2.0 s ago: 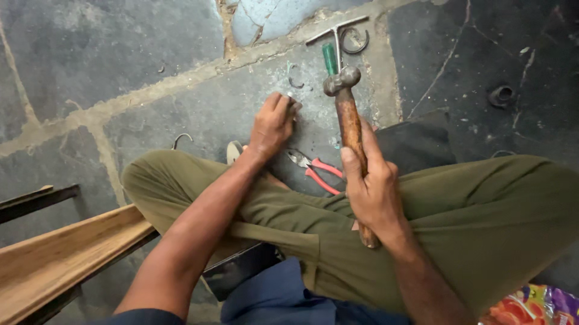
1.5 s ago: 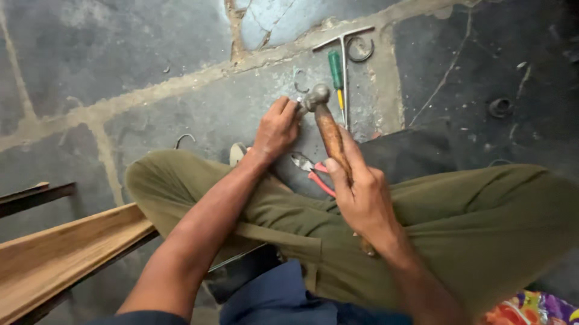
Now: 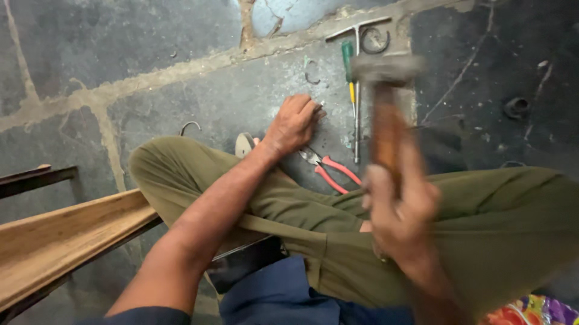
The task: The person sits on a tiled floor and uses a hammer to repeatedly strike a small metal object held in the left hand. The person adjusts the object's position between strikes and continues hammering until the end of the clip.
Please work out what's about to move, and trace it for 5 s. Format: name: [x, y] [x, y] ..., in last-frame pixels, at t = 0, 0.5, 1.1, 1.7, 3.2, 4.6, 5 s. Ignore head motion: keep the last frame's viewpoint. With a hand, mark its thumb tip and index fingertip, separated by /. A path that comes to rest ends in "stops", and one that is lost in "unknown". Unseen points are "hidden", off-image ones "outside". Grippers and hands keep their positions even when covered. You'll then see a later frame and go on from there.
ball-peen hammer with wooden handle: [386, 140] [379, 130] [429, 158] [391, 132] [380, 137] [409, 141] [354, 141]
thin metal punch: [318, 107] [314, 105] [316, 106] [298, 99] [323, 110] [325, 100] [322, 101]
left hand: [317, 116]/[315, 109] [317, 113]/[311, 110] [314, 116]/[312, 109] [308, 108]/[306, 105] [318, 118]/[321, 108] [327, 110]/[322, 104] [322, 110]/[318, 103]
right hand: [373, 167]/[399, 121] [375, 160]/[392, 123] [389, 177]/[402, 138] [386, 140]/[395, 108] [375, 144]/[384, 115] [389, 173]/[414, 129] [352, 155]/[370, 120]

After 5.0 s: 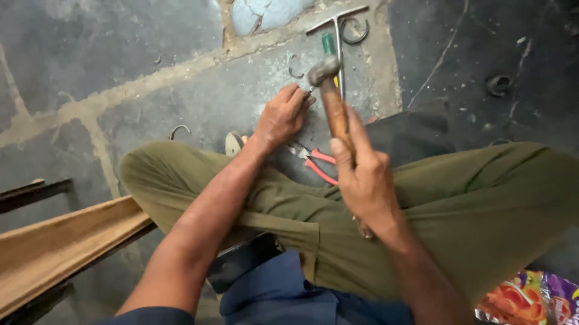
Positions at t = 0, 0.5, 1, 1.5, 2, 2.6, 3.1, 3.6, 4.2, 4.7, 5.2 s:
ball-peen hammer with wooden handle: [339, 128] [353, 122] [401, 141] [365, 121] [337, 131] [334, 132] [376, 117] [372, 115] [366, 119] [326, 124] [336, 115]
thin metal punch: [308, 94] [302, 96] [306, 98] [297, 91] [304, 98] [303, 97] [301, 96] [275, 86] [287, 79] [296, 86] [301, 81]
left hand: [308, 103]/[304, 96] [307, 103]/[300, 101] [305, 106]/[302, 99] [305, 101]/[298, 99] [305, 107]/[303, 100] [297, 112]/[303, 99] [306, 103]/[300, 99] [286, 83]/[288, 76] [296, 89]/[292, 86] [296, 90]/[294, 84] [304, 88]/[296, 85]
right hand: [338, 142]/[354, 106] [348, 145]/[367, 107] [378, 167]/[403, 113] [360, 133]/[374, 99] [336, 142]/[351, 105] [333, 147]/[346, 108] [369, 133]/[387, 95] [365, 127]/[380, 92] [361, 131]/[375, 97] [326, 138]/[341, 99] [334, 129]/[345, 95]

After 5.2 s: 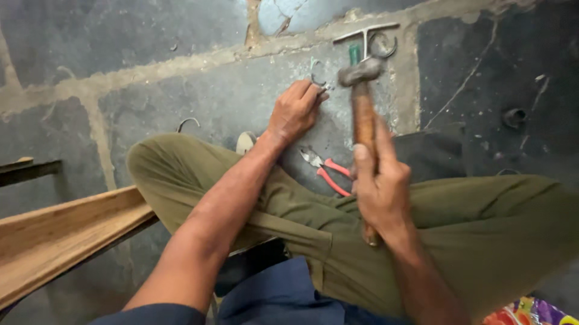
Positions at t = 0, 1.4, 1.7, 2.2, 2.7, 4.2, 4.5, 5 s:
ball-peen hammer with wooden handle: [365, 131] [372, 106] [342, 132] [398, 121] [388, 122] [417, 150] [361, 145] [390, 136]
thin metal punch: [323, 89] [318, 88] [319, 95] [320, 107] [320, 103] [322, 100] [317, 98] [299, 88]
left hand: [325, 97]/[318, 93] [322, 97]/[314, 95] [316, 99]/[311, 92] [320, 113]/[320, 106] [325, 111]/[318, 107] [324, 109]/[320, 102] [320, 107]/[317, 100] [309, 97]/[306, 93]
right hand: [362, 145]/[376, 112] [360, 123]/[372, 87] [340, 148]/[352, 112] [392, 133]/[405, 98] [383, 140]/[402, 103] [394, 179]/[415, 137] [360, 151]/[377, 118] [387, 143]/[397, 113]

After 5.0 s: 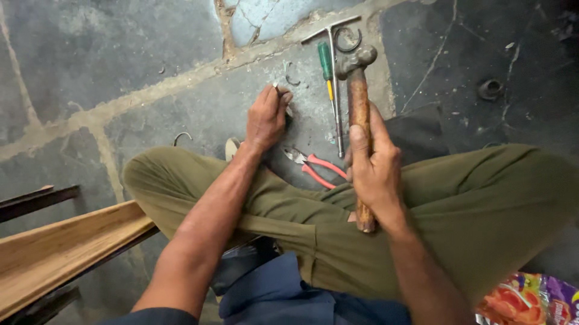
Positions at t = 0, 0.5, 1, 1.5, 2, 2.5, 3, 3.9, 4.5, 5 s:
ball-peen hammer with wooden handle: [359, 122] [347, 125] [321, 135] [330, 128] [341, 126] [356, 122] [361, 112] [364, 111] [335, 113] [358, 116]
thin metal punch: [277, 90] [292, 100] [294, 97] [290, 91] [288, 93] [296, 94] [287, 88] [294, 93] [293, 93] [289, 94]
left hand: [288, 97]/[285, 93] [297, 102]/[289, 102] [299, 102]/[293, 98] [296, 101]/[291, 92] [294, 100]/[287, 100] [296, 104]/[294, 97] [295, 97]/[288, 96] [301, 103]/[292, 102] [298, 103]/[293, 101] [296, 104]/[290, 102]
right hand: [355, 128]/[364, 99] [343, 137]/[358, 103] [319, 144]/[333, 105] [328, 139]/[342, 106] [336, 139]/[353, 104] [339, 151]/[360, 108] [354, 128]/[363, 96] [351, 148]/[370, 100] [324, 138]/[341, 97] [352, 123]/[363, 91]

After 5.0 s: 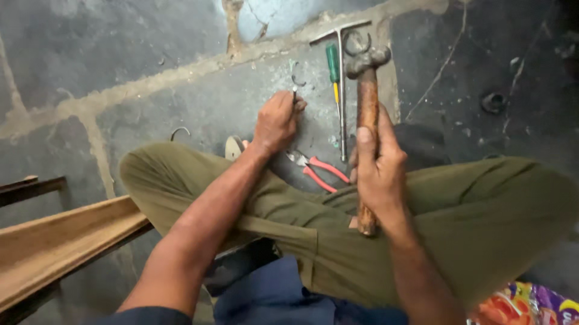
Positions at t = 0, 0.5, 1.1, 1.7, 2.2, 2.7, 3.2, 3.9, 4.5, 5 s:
ball-peen hammer with wooden handle: [367, 122] [329, 142] [361, 123] [362, 128] [360, 129] [359, 129] [358, 130] [358, 129] [357, 129] [331, 136]
thin metal punch: [294, 95] [298, 102] [291, 94] [289, 98] [280, 99] [257, 76] [290, 72] [297, 89] [300, 88] [301, 92]
left hand: [301, 106]/[295, 103] [302, 109]/[297, 105] [298, 102]/[292, 102] [292, 101]/[281, 93] [294, 123]/[277, 98] [263, 77]/[270, 85] [299, 69]/[305, 73] [306, 97]/[307, 88] [308, 100]/[302, 90] [298, 103]/[298, 95]
right hand: [362, 129]/[373, 97] [324, 144]/[333, 106] [355, 127]/[358, 103] [368, 111]/[353, 105] [365, 110]/[350, 106] [366, 112]/[350, 110] [363, 114]/[349, 111] [363, 113]/[346, 111] [361, 114]/[349, 107] [327, 151]/[343, 113]

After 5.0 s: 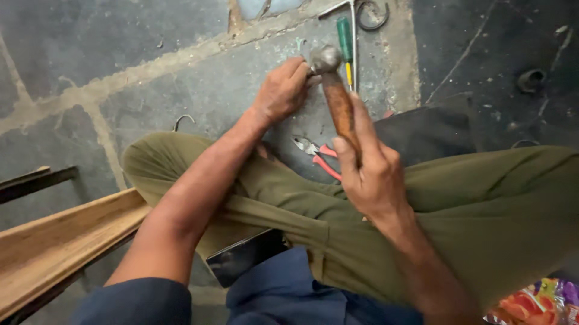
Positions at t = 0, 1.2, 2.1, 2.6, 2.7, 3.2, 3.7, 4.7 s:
ball-peen hammer with wooden handle: [344, 122] [367, 108] [358, 111] [356, 114] [372, 118] [370, 109] [360, 113] [342, 115]
thin metal punch: [310, 71] [293, 60] [298, 69] [309, 70] [310, 70] [287, 62] [286, 62] [303, 76]
left hand: [307, 83]/[306, 74] [299, 70]/[298, 69] [305, 75]/[297, 77] [310, 79]/[304, 77] [311, 79]/[305, 76] [296, 69]/[298, 75] [295, 69]/[295, 75] [309, 83]/[302, 81]
right hand: [340, 139]/[358, 97] [360, 125]/[374, 92] [353, 128]/[373, 89] [342, 143]/[372, 90] [345, 138]/[379, 83] [362, 116]/[381, 83] [354, 122]/[369, 88] [338, 132]/[353, 87]

